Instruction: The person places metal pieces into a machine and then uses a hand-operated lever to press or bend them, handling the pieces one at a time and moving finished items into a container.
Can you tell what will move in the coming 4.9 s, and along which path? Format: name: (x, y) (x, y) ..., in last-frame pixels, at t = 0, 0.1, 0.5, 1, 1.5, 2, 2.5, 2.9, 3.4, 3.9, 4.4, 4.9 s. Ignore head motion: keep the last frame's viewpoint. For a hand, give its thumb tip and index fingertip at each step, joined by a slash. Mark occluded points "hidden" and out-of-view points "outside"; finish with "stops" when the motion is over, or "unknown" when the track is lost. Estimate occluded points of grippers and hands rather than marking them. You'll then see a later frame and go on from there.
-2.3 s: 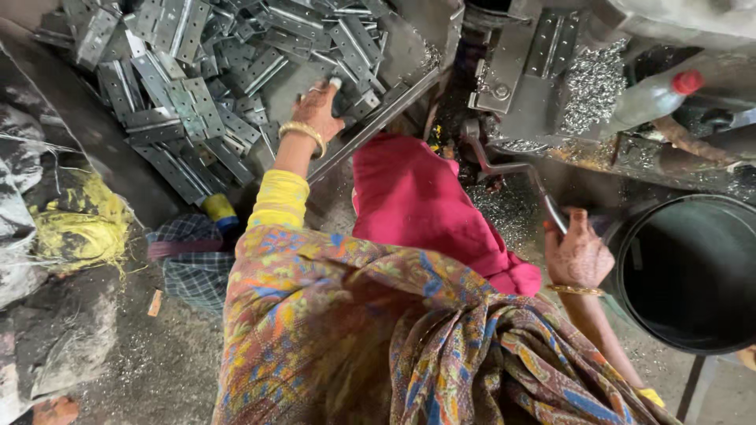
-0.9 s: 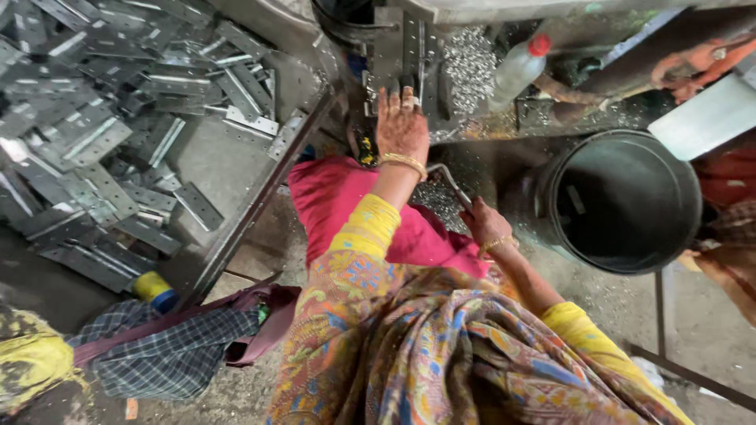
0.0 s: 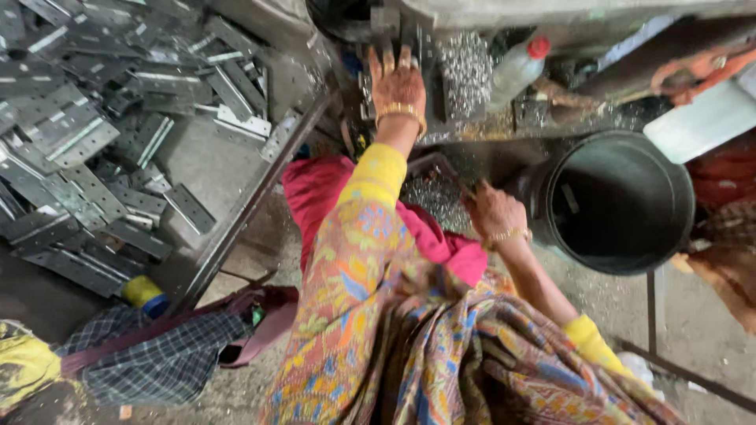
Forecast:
bent metal lever handle: (439, 159) (437, 169) (436, 161) (443, 161) (441, 167) (438, 162) (445, 166) (440, 154) (447, 166) (451, 174) (441, 161) (445, 153)
steel hinge: hidden hidden (425, 103) (424, 94) (421, 81) (415, 66) (415, 48) (417, 37) (417, 37) (417, 37) hidden hidden
steel hinge: hidden hidden hidden hidden hidden hidden hidden (232, 83) (245, 87) (417, 95) (417, 82) (420, 67)
left hand: (410, 74)/(407, 58) (411, 70)/(409, 48) (429, 148)/(414, 115) (419, 115)/(414, 103) (415, 107)/(410, 95) (414, 90)/(410, 90) (415, 87)/(410, 79) (303, 87)/(306, 77) (233, 88)/(221, 90) (426, 123)/(419, 109) (422, 115)/(416, 108) (421, 128)/(416, 109)
right hand: (466, 207)/(482, 203) (456, 206)/(471, 203) (462, 200)/(475, 189) (461, 199)/(475, 186) (455, 207)/(469, 201) (464, 207)/(481, 201) (461, 205)/(478, 199) (466, 199)/(479, 188) (459, 204)/(473, 200) (465, 207)/(482, 192) (463, 203)/(475, 187) (466, 195)/(485, 193)

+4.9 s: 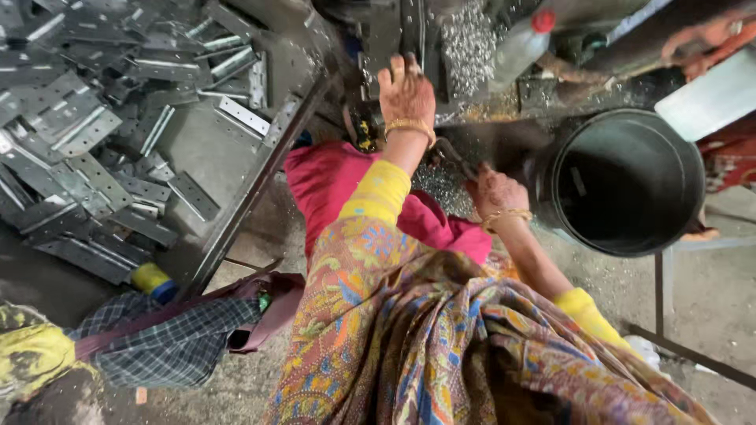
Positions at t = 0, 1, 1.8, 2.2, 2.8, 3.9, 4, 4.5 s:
bent metal lever handle: (444, 144) (443, 161) (444, 151) (440, 150) (438, 153) (450, 151) (448, 148) (444, 153)
steel hinge: hidden (443, 85) (419, 103) (413, 65) (413, 62) (426, 44) (419, 45) (419, 26)
left hand: (419, 119)/(413, 100) (421, 99)/(414, 59) (415, 120)/(411, 103) (422, 101)/(414, 92) (415, 106)/(411, 100) (425, 76)/(421, 63) (423, 84)/(419, 69) (303, 88)/(289, 75)
right hand: (467, 187)/(486, 184) (460, 204)/(476, 196) (466, 194)/(481, 180) (458, 187)/(472, 186) (463, 189)/(481, 187) (464, 193)/(483, 187) (469, 187)/(487, 180) (464, 197)/(481, 190)

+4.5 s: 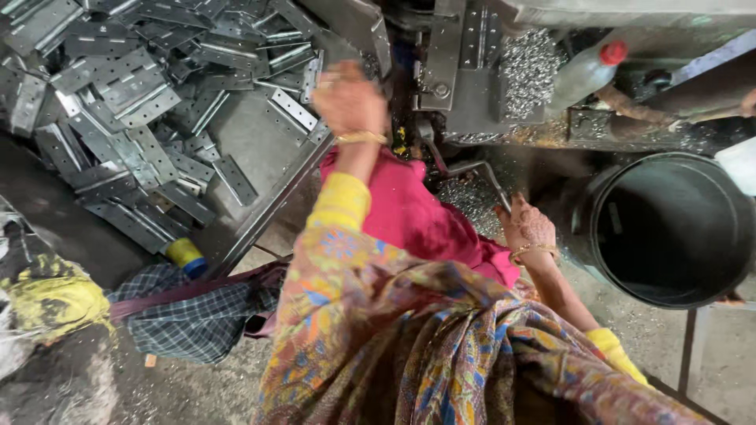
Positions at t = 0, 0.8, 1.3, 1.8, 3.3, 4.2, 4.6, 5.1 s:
bent metal lever handle: (483, 165) (482, 161) (484, 164) (501, 132) (480, 172) (480, 175) (475, 176) (495, 177)
steel hinge: (313, 76) (325, 72) (325, 87) (446, 145) (472, 82) (478, 56) (473, 52) hidden
steel hinge: hidden hidden hidden hidden hidden (494, 98) (494, 98) (498, 84)
left hand: (357, 82)/(345, 68) (319, 85)/(315, 56) (327, 103)/(317, 77) (435, 150)/(442, 140) (467, 112)/(462, 99) (469, 90)/(467, 80) (468, 76)/(466, 57) (503, 83)/(505, 64)
right hand: (497, 212)/(515, 208) (500, 207)/(517, 197) (505, 207)/(527, 192) (455, 165)/(452, 159) (494, 212)/(507, 213) (489, 220)/(505, 222) (488, 222)/(505, 220) (500, 204)/(522, 184)

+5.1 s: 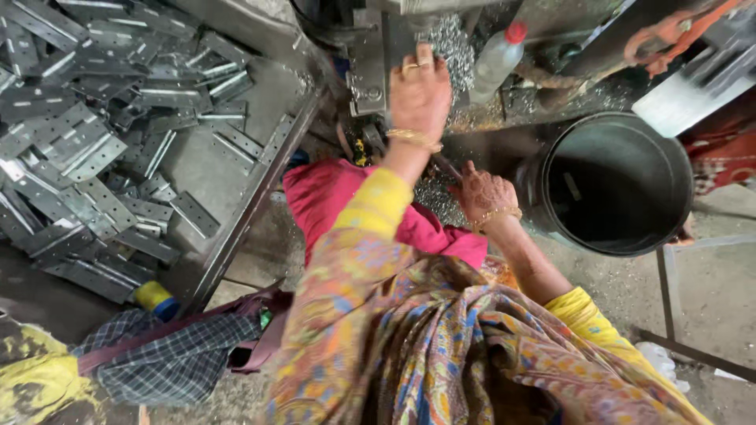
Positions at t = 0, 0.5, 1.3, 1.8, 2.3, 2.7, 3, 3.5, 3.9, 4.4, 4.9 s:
bent metal lever handle: (443, 163) (446, 160) (432, 153) (433, 170) (430, 156) (432, 166) (440, 163) (448, 164) (435, 128) (435, 128) (440, 142)
steel hinge: (425, 77) (401, 82) (400, 68) (398, 66) (391, 55) (388, 48) (397, 37) stops
steel hinge: hidden hidden hidden hidden hidden hidden (310, 105) (315, 104) (409, 132) (393, 130) (399, 89)
left hand: (430, 75)/(428, 58) (413, 111)/(408, 111) (408, 119)/(404, 114) (408, 102)/(403, 95) (409, 85)/(403, 80) (403, 90)/(396, 74) (302, 126)/(292, 102) (304, 131)/(298, 106) (405, 142)/(396, 124) (391, 149)/(396, 140) (406, 113)/(396, 97)
right hand: (453, 188)/(470, 165) (462, 186)/(474, 169) (458, 199)/(474, 198) (450, 205)/(466, 203) (448, 199)/(464, 195) (448, 199)/(462, 194) (456, 202)/(471, 195) (457, 198)/(473, 185) (412, 162)/(418, 136) (401, 162)/(400, 132) (458, 165)/(470, 137)

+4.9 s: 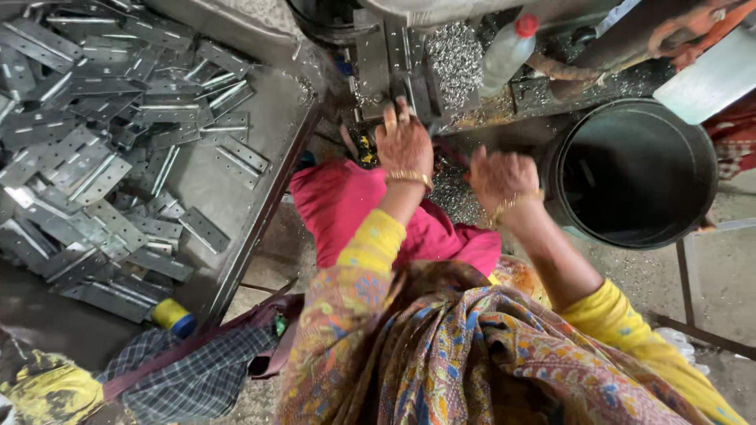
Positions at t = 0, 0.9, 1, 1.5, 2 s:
bent metal lever handle: (451, 153) (445, 168) (442, 166) (443, 176) (456, 171)
steel hinge: (409, 100) (410, 80) (407, 72) (404, 68) hidden
steel hinge: hidden (436, 106) (436, 106) (436, 106) (432, 140)
left hand: (416, 125)/(406, 109) (414, 105)/(410, 93) (410, 91)/(405, 75) (410, 95)/(406, 75) (431, 139)/(433, 130)
right hand: (470, 176)/(482, 148) (468, 210)/(486, 211) (471, 207)/(493, 204) (459, 217)/(475, 212) (471, 202)/(488, 187)

